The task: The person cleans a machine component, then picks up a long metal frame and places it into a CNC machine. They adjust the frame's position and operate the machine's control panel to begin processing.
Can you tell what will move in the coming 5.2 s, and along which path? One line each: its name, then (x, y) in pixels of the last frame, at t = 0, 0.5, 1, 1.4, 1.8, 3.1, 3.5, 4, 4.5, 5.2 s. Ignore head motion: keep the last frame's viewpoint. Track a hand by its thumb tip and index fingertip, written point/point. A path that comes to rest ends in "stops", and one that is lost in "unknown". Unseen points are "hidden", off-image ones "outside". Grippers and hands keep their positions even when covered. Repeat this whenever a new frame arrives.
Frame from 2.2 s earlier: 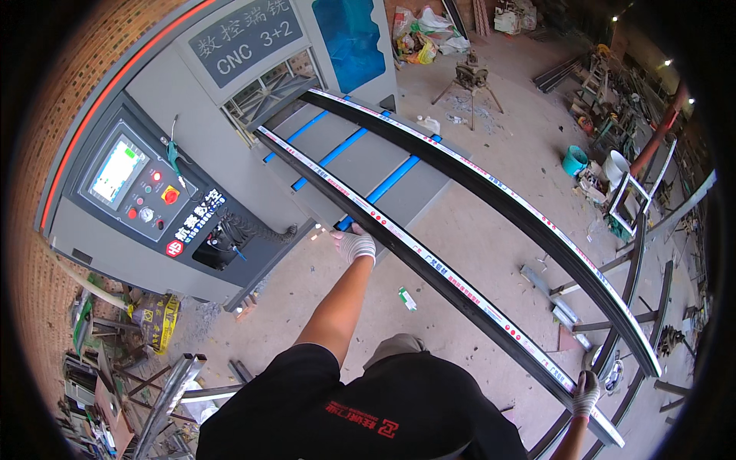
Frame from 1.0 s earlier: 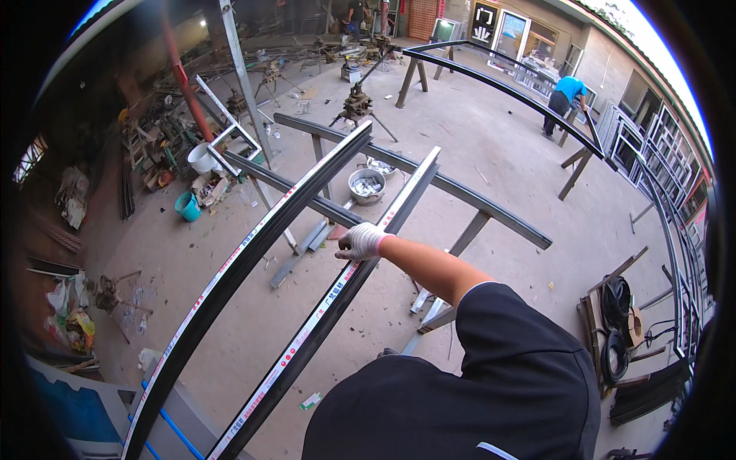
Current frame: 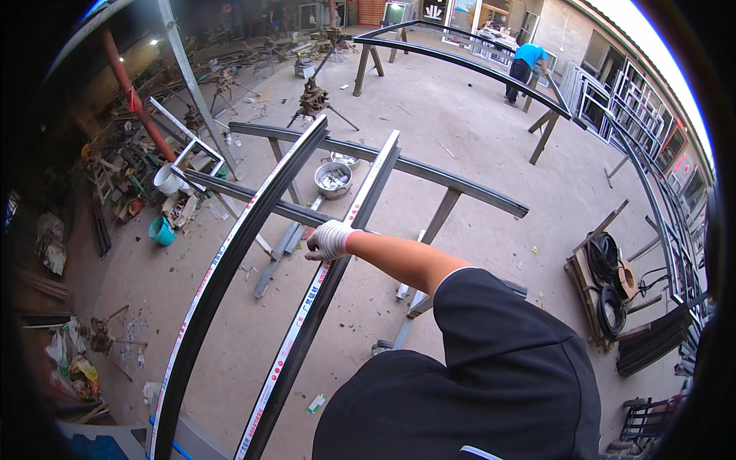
long black metal profile with white printed film: (308, 310) (293, 354) (293, 358) (292, 359) (299, 340) (259, 425) (256, 429) stops
right hand: (309, 258)/(319, 252) (314, 255)/(324, 250) (313, 253)/(323, 247) (313, 254)/(321, 248) (309, 255)/(321, 250) (319, 231)/(328, 229) stops

